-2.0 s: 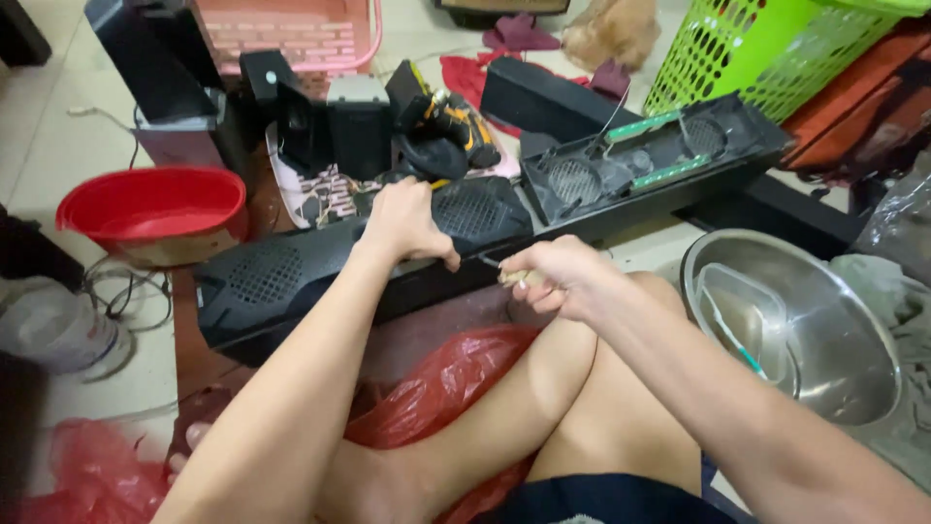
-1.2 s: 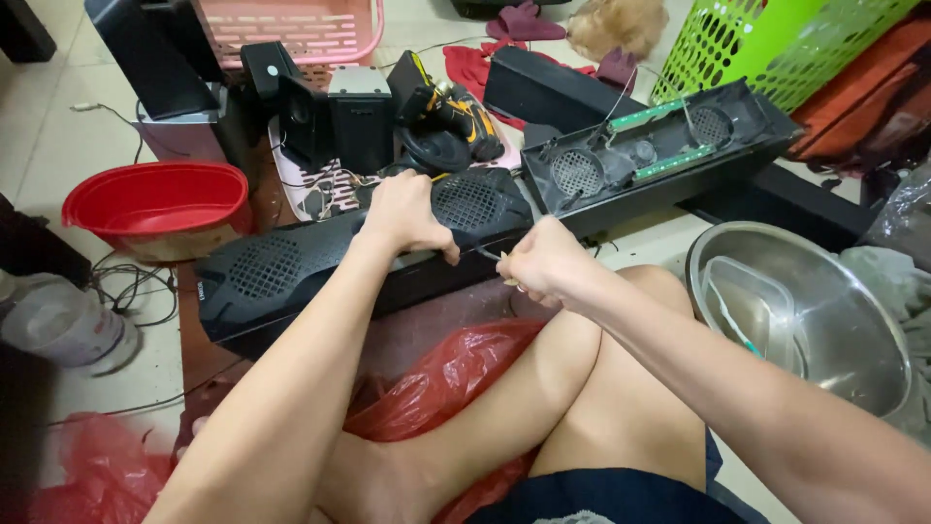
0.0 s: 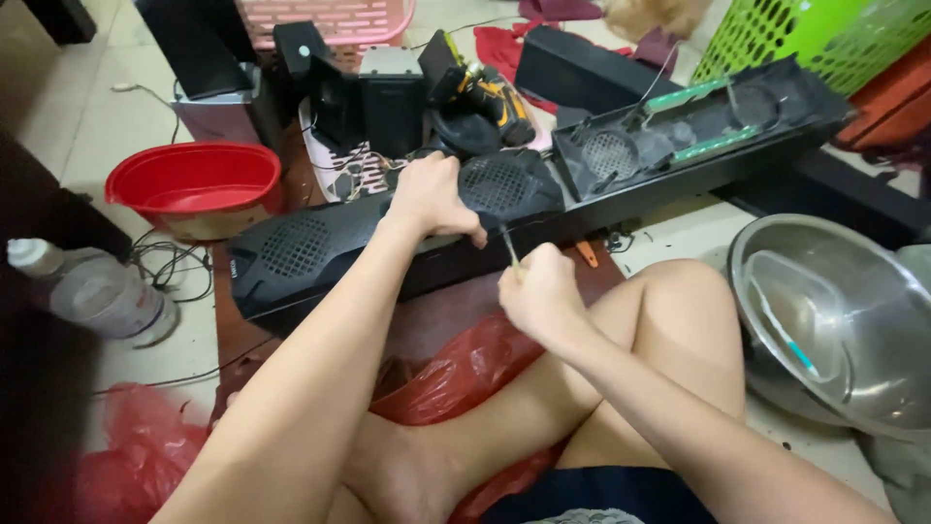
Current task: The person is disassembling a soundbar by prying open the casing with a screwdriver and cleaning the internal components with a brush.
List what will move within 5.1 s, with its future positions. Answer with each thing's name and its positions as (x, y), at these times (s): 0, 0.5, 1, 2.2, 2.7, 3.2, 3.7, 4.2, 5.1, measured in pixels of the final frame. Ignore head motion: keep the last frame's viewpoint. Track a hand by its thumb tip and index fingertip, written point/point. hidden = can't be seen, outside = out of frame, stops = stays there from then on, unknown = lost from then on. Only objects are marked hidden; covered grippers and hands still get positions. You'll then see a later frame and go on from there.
flathead screwdriver with yellowish handle: (518, 266) (501, 276) (560, 246) (539, 261) (530, 265) (527, 270) (521, 268) (531, 260) (528, 247)
right hand: (511, 278)/(523, 276) (495, 280)/(478, 292) (542, 247)/(540, 252) (528, 264)/(529, 271) (525, 270)/(517, 259) (523, 263)/(511, 257) (521, 254)/(506, 266) (516, 265)/(517, 255) (518, 258)/(524, 255)

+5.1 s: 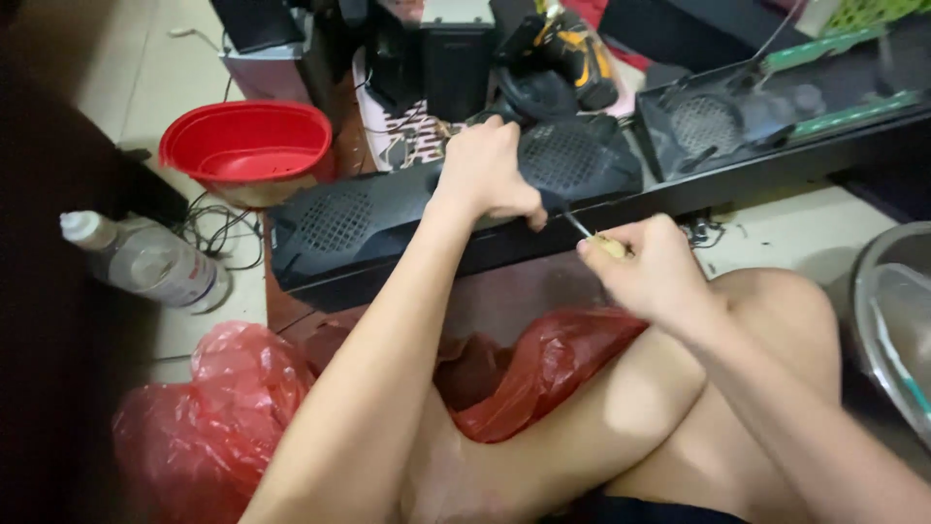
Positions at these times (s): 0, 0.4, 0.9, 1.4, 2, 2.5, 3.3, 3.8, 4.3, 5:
long black soundbar: (611, 180) (604, 184) (599, 187) (605, 188) (606, 181) (600, 187) (597, 181) (582, 183) (601, 184) (614, 185)
flathead screwdriver with yellowish handle: (601, 243) (572, 257) (580, 262) (597, 255) (594, 223) (590, 228) (566, 255) (575, 249) (578, 252) (579, 235)
left hand: (531, 227)/(509, 156) (527, 232)/(503, 162) (538, 238)/(504, 158) (499, 247)/(474, 166) (493, 259)/(467, 177) (490, 261)/(465, 176) (338, 171)/(339, 199) (339, 166)/(339, 191) (522, 246)/(493, 152) (533, 248)/(492, 165)
right hand: (588, 256)/(594, 252) (561, 237)/(558, 269) (576, 235)/(569, 261) (598, 270)/(598, 243) (619, 234)/(621, 241) (609, 258)/(606, 241) (542, 268)/(564, 284) (556, 256)/(559, 276) (566, 257)/(568, 238) (574, 267)/(592, 256)

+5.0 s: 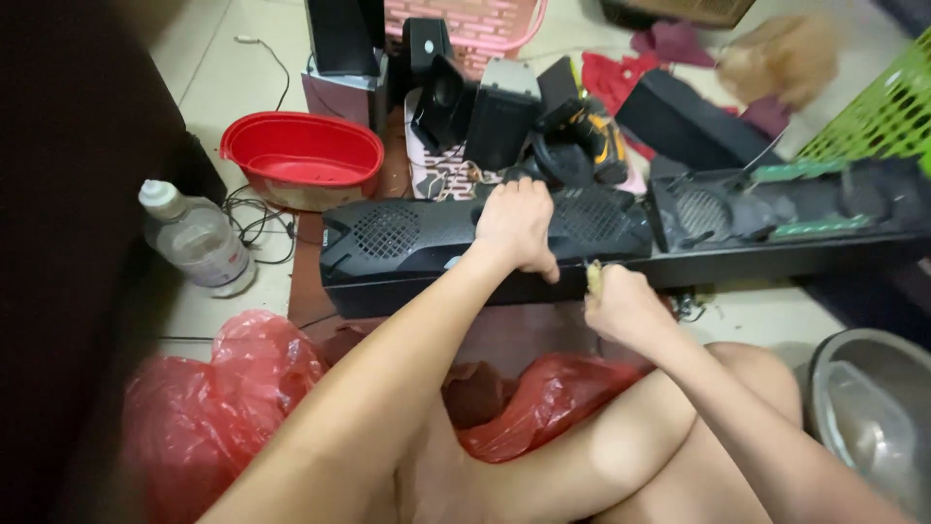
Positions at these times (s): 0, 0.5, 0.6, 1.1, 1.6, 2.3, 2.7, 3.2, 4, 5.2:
long black soundbar: (633, 240) (626, 241) (626, 241) (628, 250) (630, 247) (636, 243) (617, 254) (612, 249) (615, 250) (634, 254)
flathead screwdriver with yellowish handle: (594, 277) (597, 280) (600, 279) (602, 290) (589, 292) (600, 294) (599, 295) (609, 294) (608, 293) (614, 320)
left hand: (553, 280)/(532, 202) (550, 279)/(532, 200) (555, 282)/(532, 201) (549, 288)/(526, 214) (548, 286)/(516, 213) (527, 190)/(509, 204) (532, 186)/(508, 211) (533, 177)/(512, 211) (579, 181)/(557, 200) (559, 287)/(546, 225)
right hand: (587, 303)/(601, 297) (580, 310)/(600, 297) (584, 305)/(602, 294) (589, 308)/(600, 311) (574, 306)/(589, 315) (605, 315)/(615, 314) (597, 318)/(605, 326) (625, 328)/(637, 334) (625, 328)/(625, 332) (632, 354)/(636, 342)

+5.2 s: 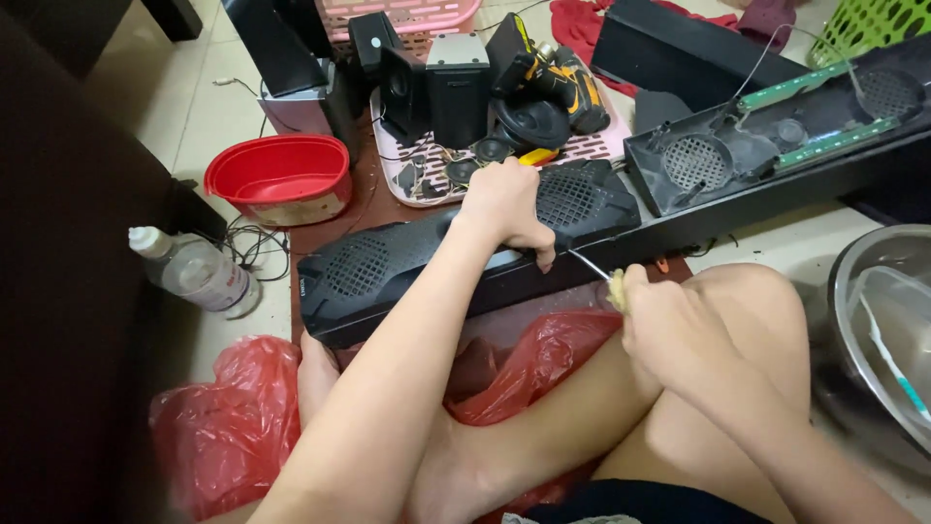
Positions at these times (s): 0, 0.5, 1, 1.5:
flathead screwdriver with yellowish handle: (612, 282) (631, 299) (623, 279) (622, 266)
left hand: (541, 261)/(521, 198) (571, 253)/(538, 175) (558, 249)/(535, 180) (555, 252)/(534, 182)
right hand: (637, 315)/(641, 300) (627, 282)/(620, 316) (625, 262)/(616, 290) (619, 247)/(615, 274)

